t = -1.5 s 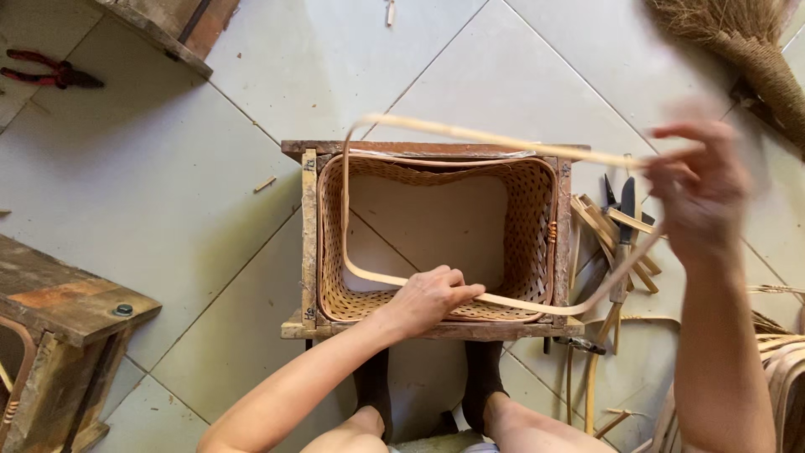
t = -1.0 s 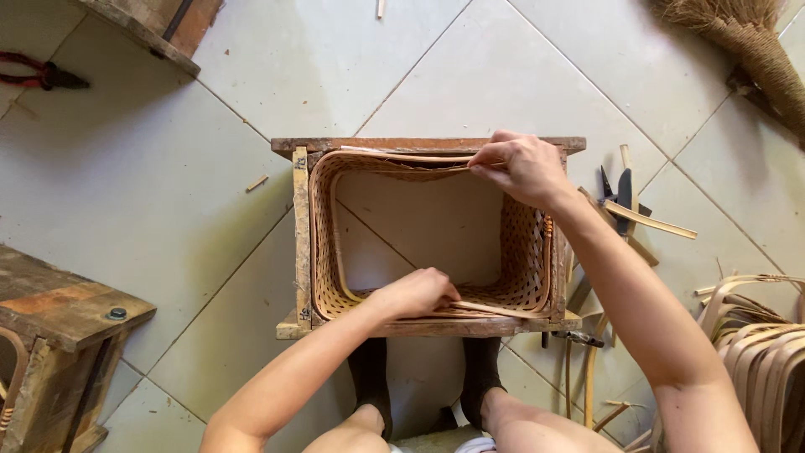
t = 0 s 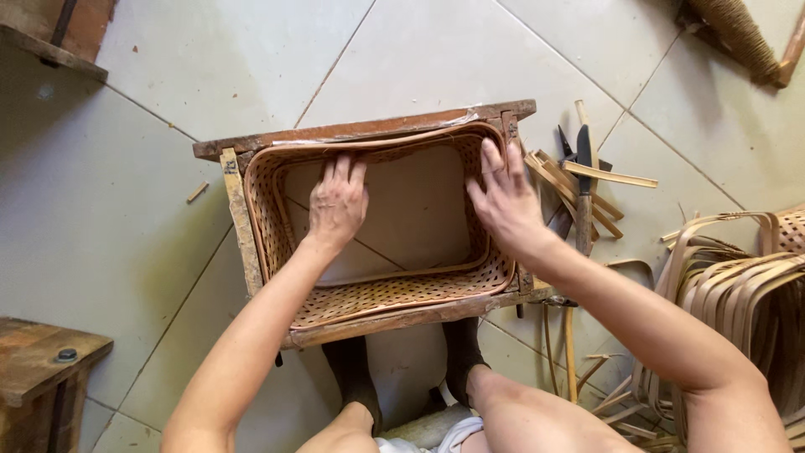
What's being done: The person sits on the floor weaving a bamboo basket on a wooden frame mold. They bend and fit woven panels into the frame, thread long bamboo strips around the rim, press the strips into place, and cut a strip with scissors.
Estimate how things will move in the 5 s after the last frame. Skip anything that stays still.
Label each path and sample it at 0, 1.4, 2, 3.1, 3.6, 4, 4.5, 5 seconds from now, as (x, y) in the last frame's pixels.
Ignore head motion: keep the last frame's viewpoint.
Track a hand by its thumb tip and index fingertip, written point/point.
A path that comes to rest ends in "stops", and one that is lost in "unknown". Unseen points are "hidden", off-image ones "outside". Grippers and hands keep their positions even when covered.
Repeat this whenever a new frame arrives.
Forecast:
rectangular bamboo strip hoop: (384, 216) (356, 219) (349, 215) (371, 227) (371, 210) stops
left hand: (357, 185)/(356, 161) (333, 183)/(341, 181) outside (544, 51)/(560, 25) outside (352, 273)/(344, 273) (314, 282)/(313, 266) (320, 266)/(322, 266)
right hand: (492, 196)/(482, 176) (461, 213)/(460, 182) (440, 230)/(429, 200) (440, 232)/(431, 209) (419, 256)/(423, 253) (398, 269)/(405, 269) (383, 256)/(381, 245) (394, 257)/(388, 248)

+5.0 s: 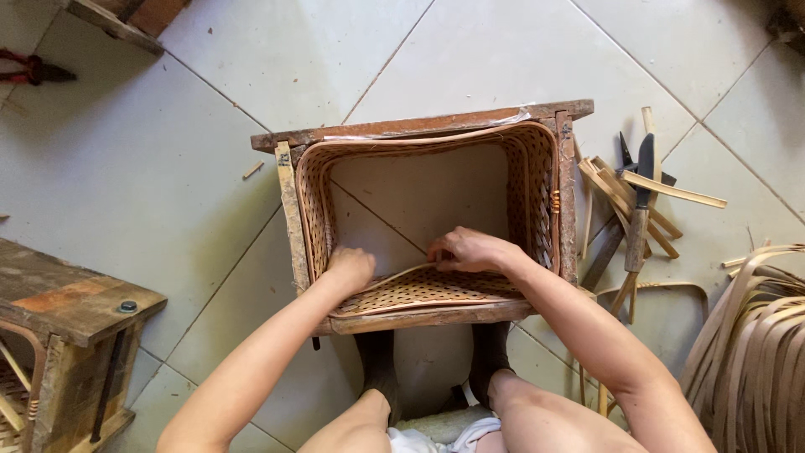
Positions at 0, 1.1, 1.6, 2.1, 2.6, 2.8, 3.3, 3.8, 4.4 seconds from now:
black-bladed knife with wooden handle: (642, 204) (642, 204) (642, 204) (642, 204) (642, 204) (642, 204) (642, 204) (637, 213) (631, 323)
left hand: (363, 268)/(365, 268) (408, 142)/(408, 130) (420, 305)/(419, 284) (417, 314)/(418, 302) (417, 314)/(418, 300) (417, 312)/(417, 299) (418, 333)/(417, 310) (449, 339)/(455, 311) (457, 328)/(461, 316)
right hand: (437, 268)/(431, 259) (456, 135)/(450, 112) (439, 304)/(435, 286) (442, 319)/(429, 299) (440, 314)/(433, 298) (449, 318)/(429, 297) (442, 334)/(431, 310) (659, 219)/(672, 210) (633, 323)/(612, 314)

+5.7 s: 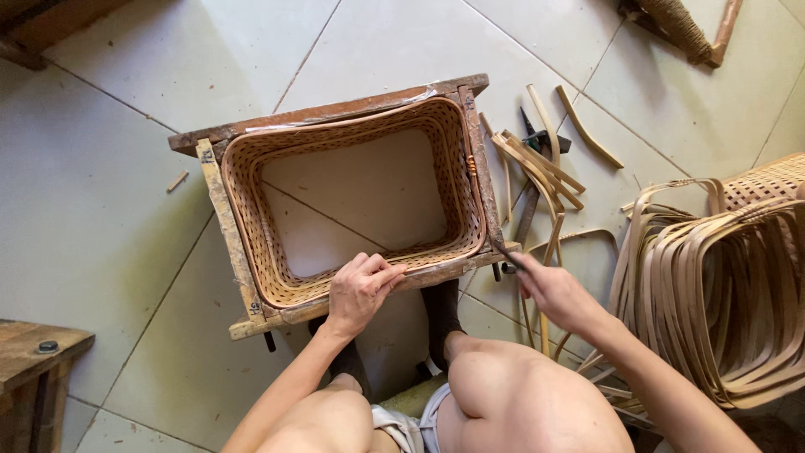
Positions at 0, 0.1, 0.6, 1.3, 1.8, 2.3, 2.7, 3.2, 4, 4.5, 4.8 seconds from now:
bamboo strip hoop with bound joint: hidden hidden hidden hidden hidden hidden hidden (780, 329) (515, 171) (384, 178) (369, 169)
black-bladed knife with wooden handle: (528, 271) (561, 295) (566, 283) (570, 283) (563, 250) (553, 220) (531, 260) stops
left hand: (400, 279)/(402, 267) (401, 279)/(401, 267) (401, 279)/(402, 267) (403, 275)/(401, 265) (284, 232)/(273, 214) (266, 260)/(223, 224) (262, 273)/(216, 235) (349, 305)/(351, 280) (336, 283)/(339, 264) (300, 289)/(299, 277) (297, 293)/(289, 281)
right hand: (518, 272)/(506, 246) (529, 289)/(502, 252) (495, 278)/(473, 249) (507, 270)/(488, 236) (543, 200)/(535, 183) (532, 208)/(538, 189) (519, 239)/(516, 223) (696, 325)/(708, 316) (448, 277)/(439, 272) (366, 286)/(354, 278) (353, 285)/(326, 274)

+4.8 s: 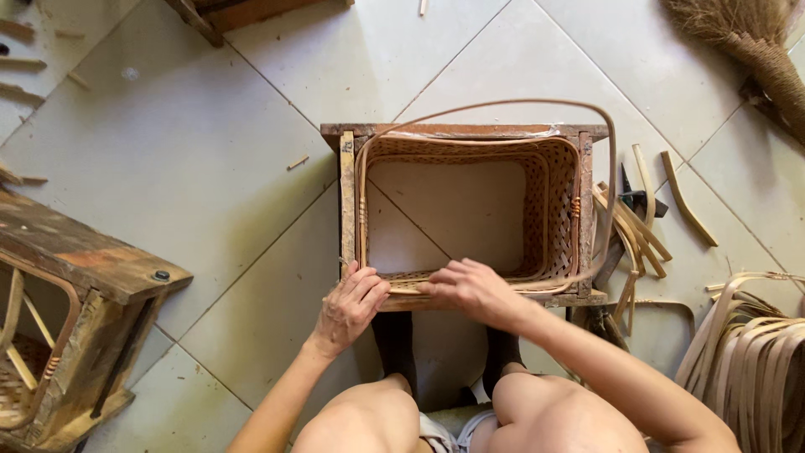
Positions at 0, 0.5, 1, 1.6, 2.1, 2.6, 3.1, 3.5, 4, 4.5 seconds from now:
bamboo strip hoop with bound joint: (484, 199) (476, 198) (475, 205) (475, 204) (549, 186) (575, 256) (536, 330) (556, 323) (577, 316) (597, 306)
left hand: (387, 297)/(384, 284) (398, 311)/(383, 286) (403, 316)/(383, 296) (405, 314)/(388, 283) (385, 230)/(367, 202) (430, 227)/(428, 214) (451, 244)/(452, 230) (449, 241)/(451, 235) (455, 244)/(458, 235) (456, 242)/(458, 236)
right hand: (441, 303)/(420, 286) (433, 296)/(418, 287) (512, 221)/(498, 217) (590, 178)/(596, 170) (679, 228)/(692, 216) (579, 233)/(563, 220) (462, 247)/(460, 250) (479, 241)/(474, 242) (457, 241)/(450, 219) (466, 220)/(457, 208)

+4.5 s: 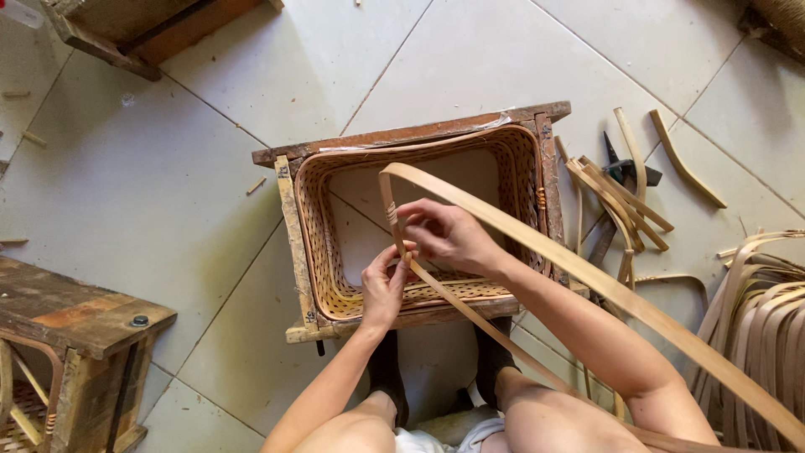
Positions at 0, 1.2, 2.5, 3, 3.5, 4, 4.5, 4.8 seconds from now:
bamboo strip hoop with bound joint: (566, 308) (539, 327) (439, 164) (477, 203) (487, 184) (546, 134) (565, 213) (532, 152)
left hand: (411, 253)/(415, 244) (394, 219)/(394, 204) (294, 200)/(290, 188) (318, 279)/(314, 264) (310, 230)/(302, 213) (303, 235)/(284, 216) (381, 298)/(394, 287) (442, 313)/(457, 288)
right hand: (412, 231)/(403, 218) (393, 221)/(386, 210) (500, 301)/(498, 257) (471, 317)/(421, 296) (496, 316)/(443, 291) (594, 293)/(514, 275) (673, 272)/(638, 258) (563, 289)/(574, 285)

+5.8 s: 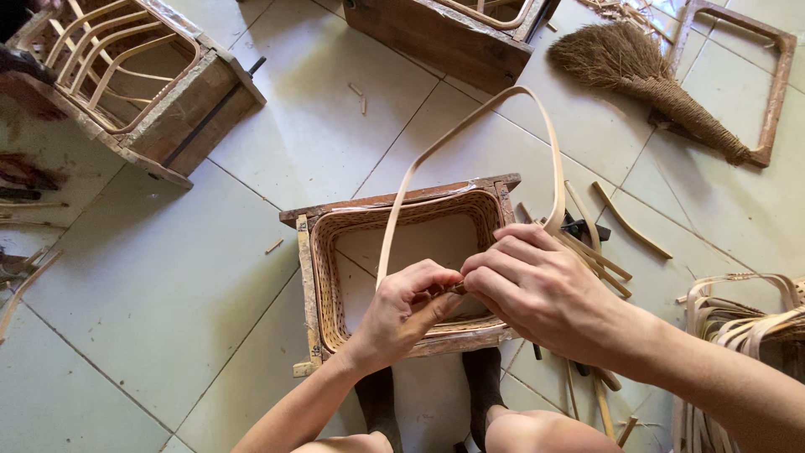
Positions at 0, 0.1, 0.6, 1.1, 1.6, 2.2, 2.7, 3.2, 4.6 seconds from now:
bamboo strip hoop with bound joint: (472, 201) (470, 203) (488, 188) (512, 201) (501, 247) (461, 258) (456, 254) (421, 290) (494, 368)
left hand: (455, 298)/(463, 287) (453, 299)/(460, 289) (436, 294)/(445, 279) (439, 297)/(453, 271) (462, 321)/(471, 305) (449, 334)/(455, 320) (442, 325)/(445, 312) (437, 356)/(443, 337) (457, 347)/(436, 333)
right hand: (474, 294)/(472, 281) (476, 297)/(472, 285) (463, 288)/(449, 278) (482, 289)/(468, 293) (529, 351)/(518, 297) (508, 336)/(484, 322) (500, 348)/(476, 332) (507, 374)/(483, 358) (470, 334)/(464, 317)

